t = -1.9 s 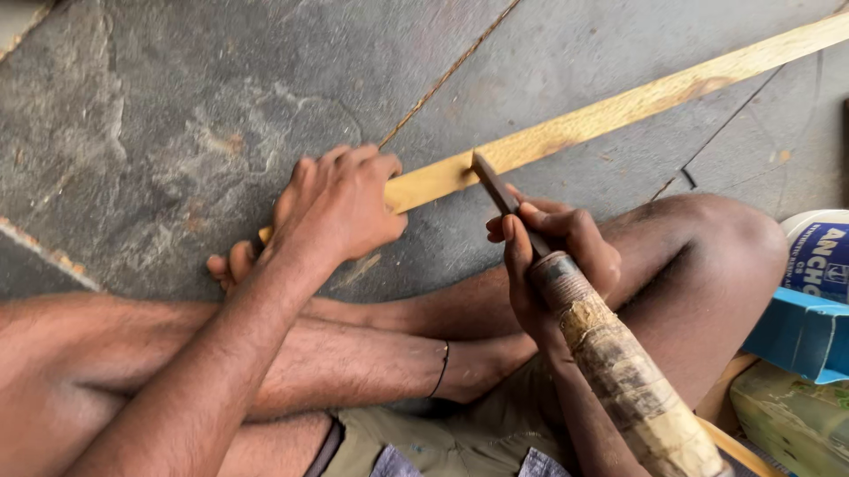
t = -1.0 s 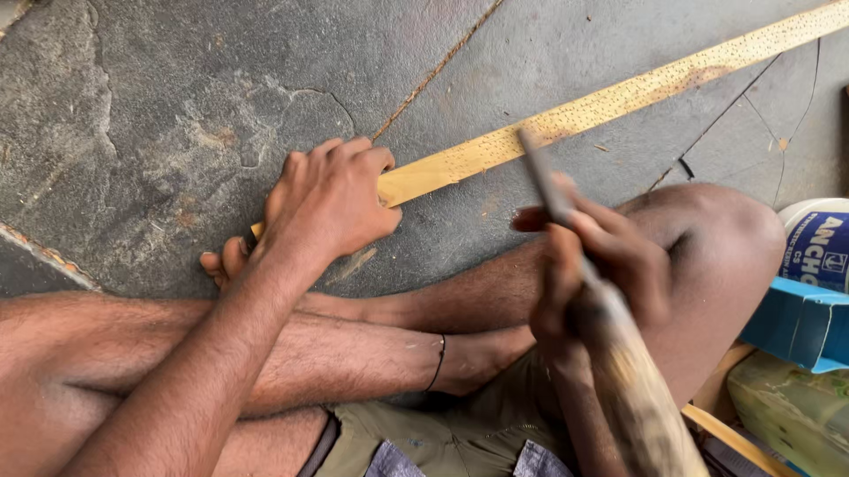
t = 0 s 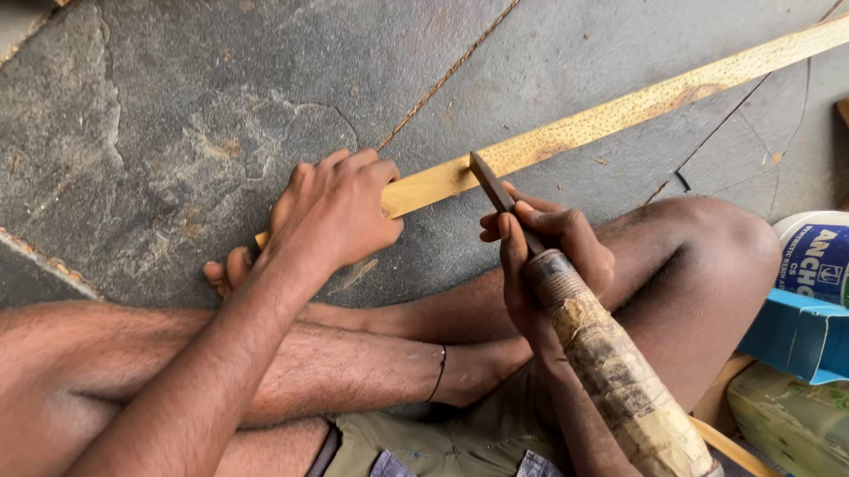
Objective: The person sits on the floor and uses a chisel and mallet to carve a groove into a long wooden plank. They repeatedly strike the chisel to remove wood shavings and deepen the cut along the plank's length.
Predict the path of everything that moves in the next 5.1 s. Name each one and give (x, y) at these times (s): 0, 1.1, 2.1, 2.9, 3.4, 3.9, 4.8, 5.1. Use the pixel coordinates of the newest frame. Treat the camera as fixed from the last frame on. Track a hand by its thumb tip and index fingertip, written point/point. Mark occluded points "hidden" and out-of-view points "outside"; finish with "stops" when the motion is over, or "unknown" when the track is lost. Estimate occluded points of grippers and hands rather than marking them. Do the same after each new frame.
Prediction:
chisel with taped wooden handle: (577, 313) (577, 300) (598, 309) (618, 326) (588, 312) (645, 315) (649, 343) (631, 344)
long wooden plank: (561, 135) (560, 129) (558, 129) (553, 135) (558, 127) (547, 142) (576, 144) (573, 145)
left hand: (381, 214)/(384, 190) (385, 210)/(383, 186) (386, 213)/(386, 179) (385, 209)/(385, 184) (381, 206)/(385, 180) (369, 238)/(362, 164) (385, 217)/(426, 167) (375, 243)/(395, 168)
right hand: (508, 207)/(523, 212) (519, 199)/(533, 201) (550, 217)/(565, 217) (579, 232)/(582, 220) (548, 219)/(553, 218) (608, 236)/(632, 229) (579, 246)/(594, 252) (554, 243)/(568, 250)

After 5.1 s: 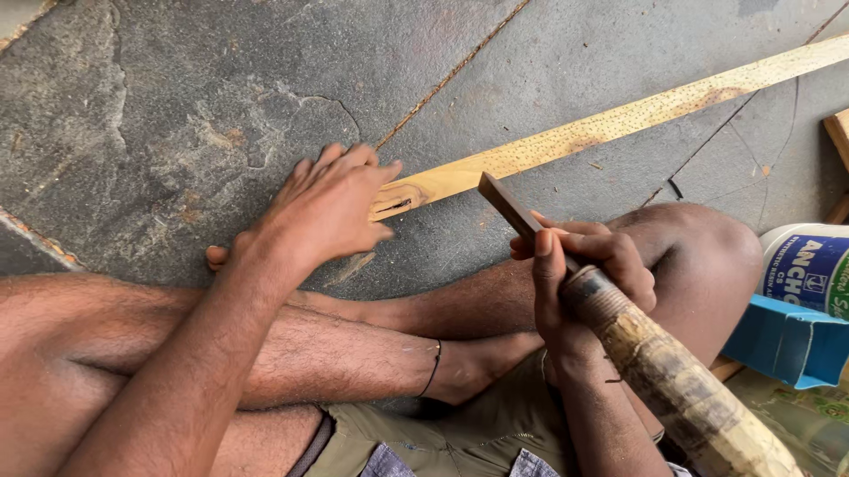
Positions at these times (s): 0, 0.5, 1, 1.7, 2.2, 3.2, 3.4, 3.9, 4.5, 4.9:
chisel with taped wooden handle: (620, 322) (572, 304) (556, 300) (564, 302) (554, 285) (571, 289) (573, 281) (583, 290) (557, 290) (562, 293)
long wooden plank: (564, 140) (554, 132) (550, 135) (544, 133) (547, 138) (551, 131) (556, 128) (549, 130) stops
left hand: (374, 236)/(393, 164) (389, 217)/(394, 152) (385, 221)/(388, 164) (385, 215)/(391, 159) stops
right hand: (546, 228)/(559, 235) (513, 210)/(528, 230) (490, 204)/(507, 217) (498, 209)/(515, 205) (480, 187)/(500, 194) (510, 201)/(525, 199) (510, 195)/(528, 195) (521, 200)/(540, 202) (491, 194)/(505, 197) (496, 199)/(511, 201)

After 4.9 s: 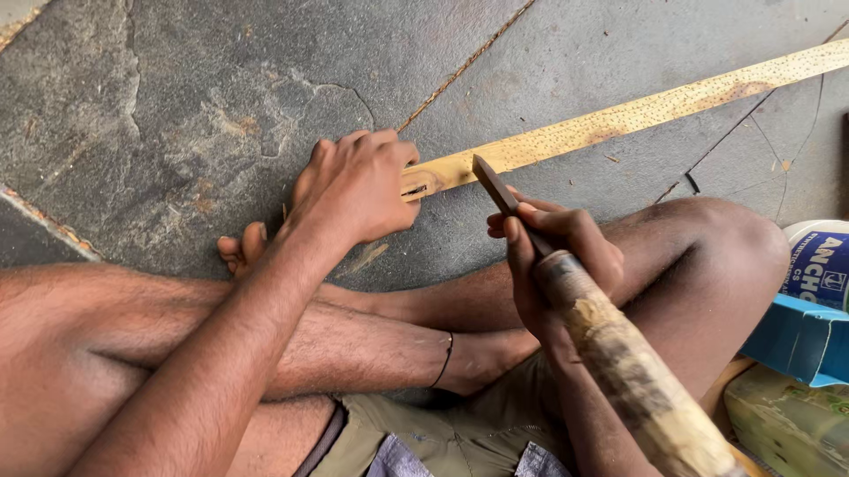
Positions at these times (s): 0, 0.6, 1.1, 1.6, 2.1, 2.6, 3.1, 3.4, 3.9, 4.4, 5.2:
chisel with taped wooden handle: (584, 310) (599, 317) (598, 311) (614, 304) (602, 312) (593, 308) (606, 293) (578, 291) (619, 293) (612, 297) (592, 295)
right hand: (519, 207)/(534, 210) (539, 227)/(551, 223) (537, 215)/(552, 213) (557, 220)/(574, 213) (545, 230)/(564, 224) (521, 203)/(535, 206) (550, 201)/(567, 206) (516, 193)/(535, 198) (566, 205)/(576, 197) (551, 208)/(569, 205) (540, 208)/(555, 207)

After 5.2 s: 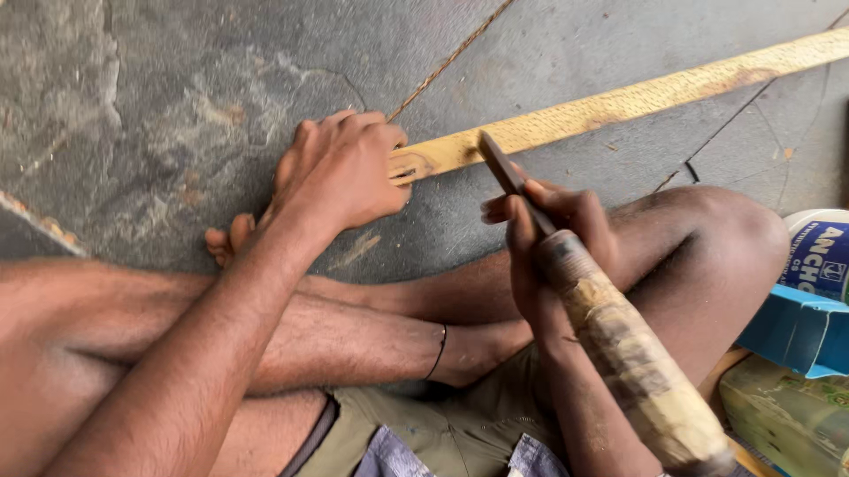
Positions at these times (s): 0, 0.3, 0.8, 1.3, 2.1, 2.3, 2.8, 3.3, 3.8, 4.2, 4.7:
chisel with taped wooden handle: (586, 289) (620, 305) (589, 302) (604, 298) (611, 284) (592, 283) (608, 282) (633, 284) (626, 294) (617, 298) (613, 311)
long wooden plank: (566, 121) (560, 121) (569, 120) (575, 120) (578, 112) (579, 113) (580, 123) (568, 119) (582, 124) (583, 120) (596, 132)
left hand: (388, 187)/(388, 155) (392, 189)/(388, 153) (394, 190)/(392, 146) (392, 193)/(388, 145) (397, 184)/(395, 133) (393, 187)/(393, 148) (397, 191)/(393, 157) (396, 192)/(397, 145) stops
right hand: (534, 200)/(549, 199) (564, 212)/(580, 203) (527, 203)/(541, 198) (559, 203)/(582, 202) (558, 194)/(579, 193) (536, 184)/(557, 183) (541, 176)/(560, 175) (588, 193)/(606, 194) (568, 198)/(594, 197) (569, 207)/(590, 204) (552, 198)/(570, 203)

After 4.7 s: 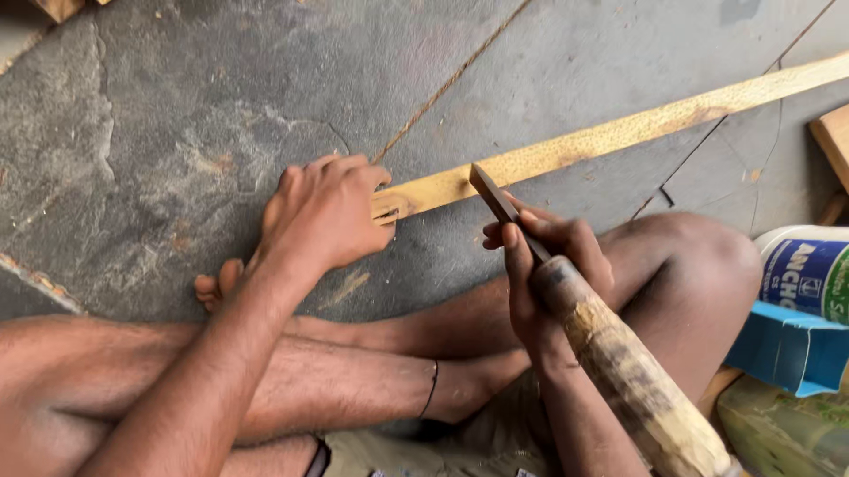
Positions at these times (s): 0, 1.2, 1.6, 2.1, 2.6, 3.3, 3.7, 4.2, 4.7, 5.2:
chisel with taped wooden handle: (584, 315) (593, 307) (592, 305) (606, 301) (587, 314) (587, 313) (568, 303) (617, 315) (712, 314) (694, 309)
long wooden plank: (560, 151) (552, 145) (551, 146) (540, 151) (545, 148) (542, 143) (544, 143) (553, 148) (623, 142) (639, 113)
left hand: (386, 218)/(382, 175) (378, 223)/(376, 174) (380, 220)/(375, 177) (377, 217)/(374, 177) (378, 221)/(375, 174) (378, 218)/(377, 174) (376, 222)/(375, 177) (377, 222)/(375, 158) (410, 242)/(407, 173) (444, 230)/(435, 172)
right hand: (517, 214)/(535, 218) (534, 225)/(554, 223) (533, 222)/(551, 219) (544, 208)/(563, 209) (524, 224)/(544, 215) (530, 237)/(548, 227) (513, 224)/(532, 219) (545, 231)/(558, 227) (637, 243)/(620, 254) (617, 223)/(655, 214)

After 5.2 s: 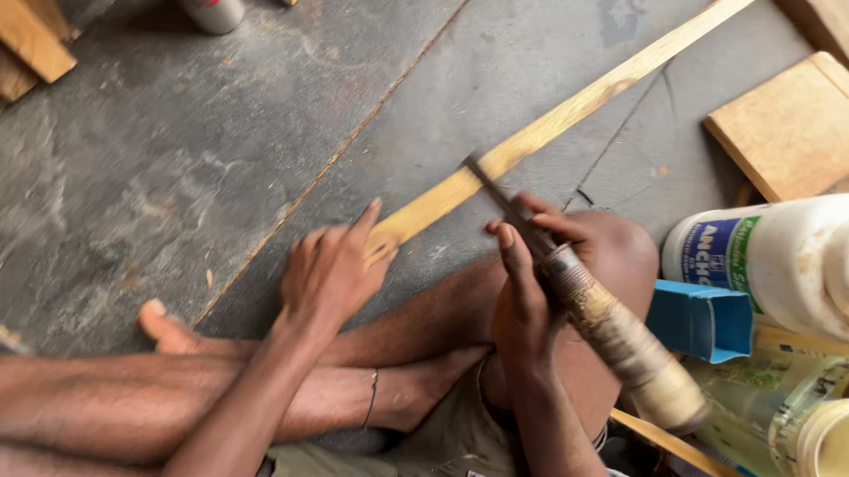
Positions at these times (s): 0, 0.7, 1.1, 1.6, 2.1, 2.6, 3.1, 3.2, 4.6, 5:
chisel with taped wooden handle: (584, 294) (520, 282) (492, 255) (505, 243) (540, 214) (470, 227) (426, 267) (411, 270) (419, 258) (415, 262)
long wooden plank: (537, 135) (476, 133) (465, 135) (442, 112) (455, 123) (431, 108) (421, 142) (413, 139) (402, 148) (411, 142)
left hand: (386, 257)/(372, 206) (319, 250)/(317, 209) (343, 230)/(320, 202) (284, 243)/(253, 207) (323, 228)/(292, 197) (287, 162)/(259, 149) (240, 158)/(276, 180) (231, 159)/(269, 180) (236, 164)/(263, 189) (241, 166)/(267, 192)
right hand: (511, 230)/(541, 218) (437, 234)/(448, 230) (422, 207)/(435, 205) (459, 174)/(470, 175) (485, 161)/(501, 156) (384, 174)/(394, 168) (372, 227)/(380, 221) (366, 233)/(376, 226) (379, 226)/(389, 208) (369, 210)/(379, 211)

